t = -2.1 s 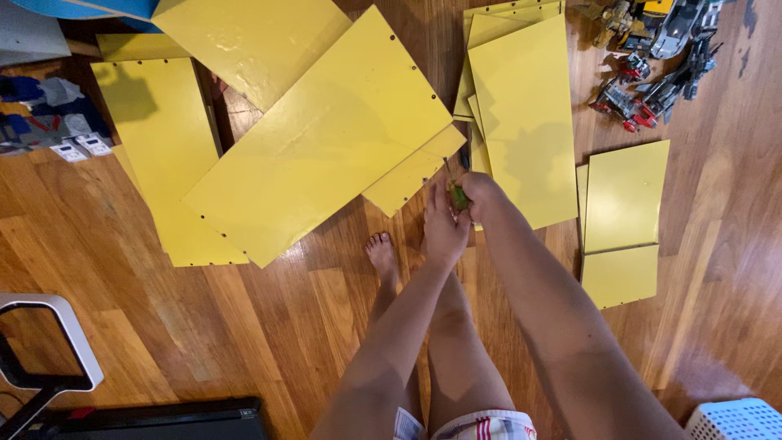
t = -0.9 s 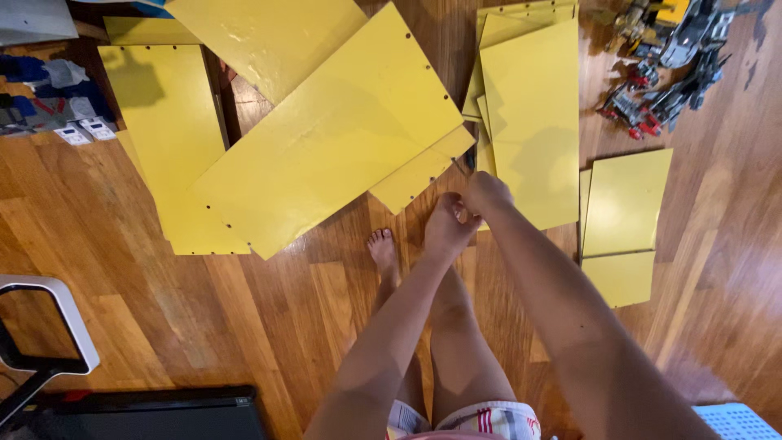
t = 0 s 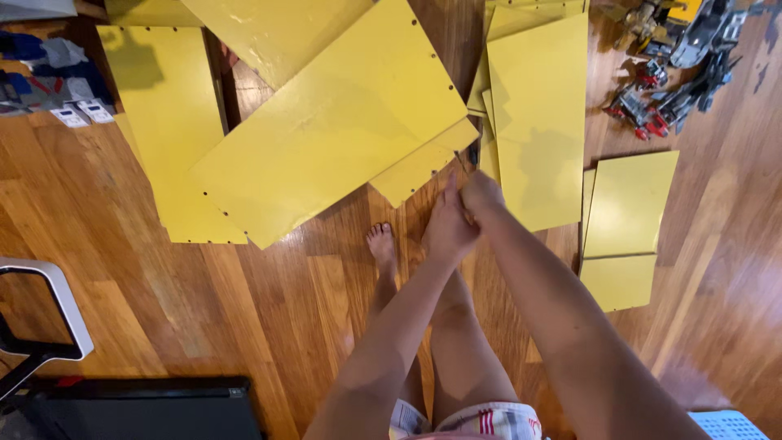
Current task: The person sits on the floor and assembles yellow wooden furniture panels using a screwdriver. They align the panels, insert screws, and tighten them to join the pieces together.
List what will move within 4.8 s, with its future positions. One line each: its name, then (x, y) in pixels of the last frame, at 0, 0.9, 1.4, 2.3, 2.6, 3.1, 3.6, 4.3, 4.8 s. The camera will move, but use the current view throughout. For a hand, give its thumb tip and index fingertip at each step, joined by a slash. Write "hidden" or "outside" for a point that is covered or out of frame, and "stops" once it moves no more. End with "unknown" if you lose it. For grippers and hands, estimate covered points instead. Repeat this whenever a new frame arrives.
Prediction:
left hand: (485, 215)/(446, 170) (485, 215)/(476, 190) (481, 221)/(436, 186) (472, 210)/(465, 190) (468, 210)/(469, 192) (484, 212)/(462, 188) (484, 216)/(448, 175) (474, 213)/(447, 174) (481, 218)/(451, 176)
right hand: (465, 188)/(472, 183) (477, 185)/(473, 177) (469, 192)/(465, 185) (469, 174)/(462, 180) (476, 174)/(465, 180) (478, 197)/(485, 195) (475, 190)/(477, 198) (471, 188)/(479, 188) (485, 178)/(478, 181)

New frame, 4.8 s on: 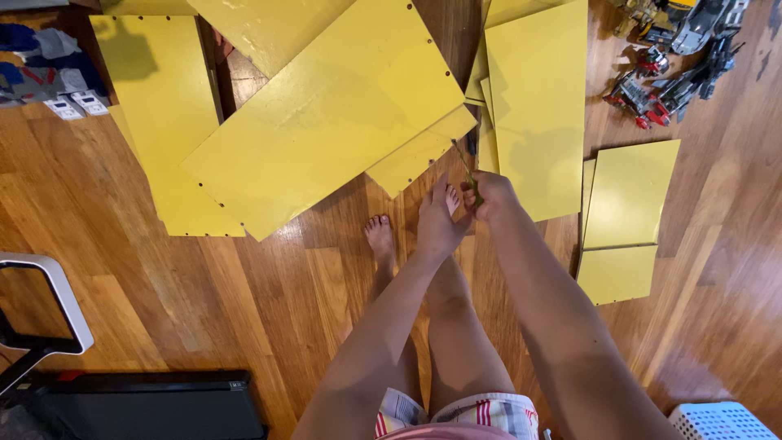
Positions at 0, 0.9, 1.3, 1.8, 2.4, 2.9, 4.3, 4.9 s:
green-handled screwdriver: (469, 176) (468, 171) (473, 178) (476, 173) (476, 163) (472, 160) (485, 167) (484, 164)
left hand: (474, 213)/(443, 171) (489, 209)/(480, 187) (469, 205)/(472, 182) (481, 220)/(468, 182) (496, 207)/(472, 173) (498, 205)/(463, 174) (492, 182)/(496, 164) (492, 175)/(491, 160)
right hand: (478, 173)/(471, 175) (476, 154)/(471, 166) (481, 181)/(469, 186) (474, 185)/(477, 188) (479, 187)/(491, 177) (477, 179)/(482, 173) (493, 183)/(504, 177) (491, 176)/(505, 161)

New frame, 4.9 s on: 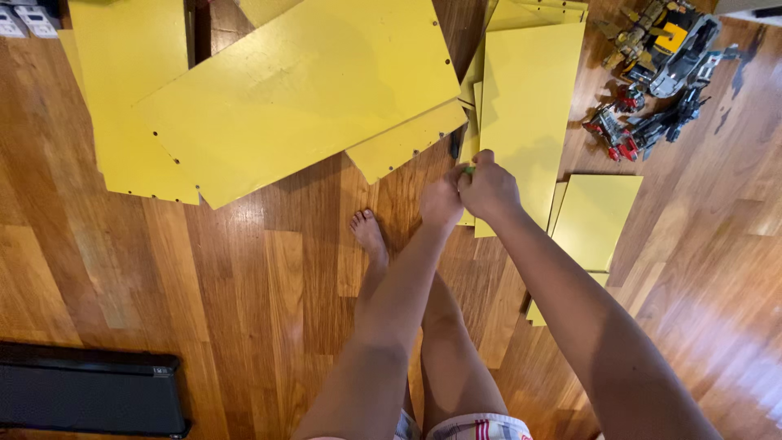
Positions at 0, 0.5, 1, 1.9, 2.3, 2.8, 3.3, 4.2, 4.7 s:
right hand: (465, 177)/(481, 165) (469, 177)/(485, 165) (466, 176)/(476, 166) (461, 173)/(476, 165) (469, 193)/(461, 172) (469, 171)/(481, 167) (476, 172)/(481, 166) (464, 170)/(476, 160) (471, 189)/(480, 179)

